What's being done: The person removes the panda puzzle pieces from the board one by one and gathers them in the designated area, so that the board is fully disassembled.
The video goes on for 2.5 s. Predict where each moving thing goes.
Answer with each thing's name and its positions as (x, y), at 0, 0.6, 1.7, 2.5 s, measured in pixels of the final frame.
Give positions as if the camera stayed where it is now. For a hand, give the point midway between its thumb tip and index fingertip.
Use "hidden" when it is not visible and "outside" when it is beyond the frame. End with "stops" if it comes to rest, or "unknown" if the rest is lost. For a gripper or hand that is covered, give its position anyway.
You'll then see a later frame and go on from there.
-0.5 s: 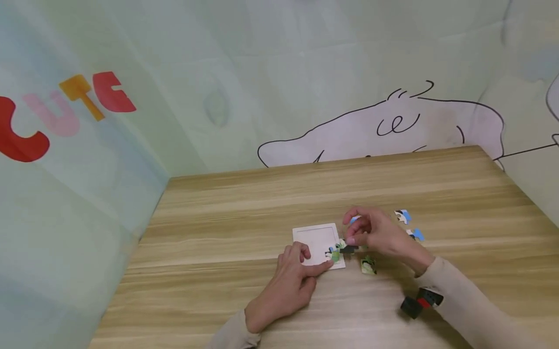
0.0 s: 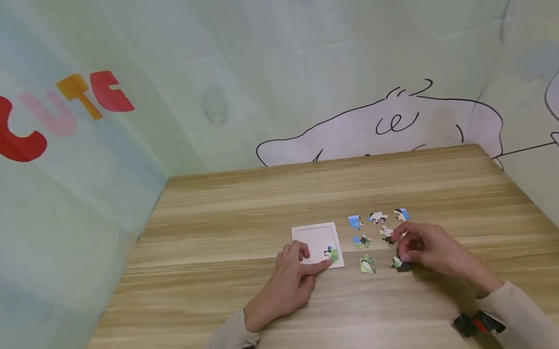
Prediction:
green corner panda puzzle piece: (331, 253) (331, 253) (334, 245) (429, 257)
right hand: (382, 248) (353, 242) (321, 231) (408, 240)

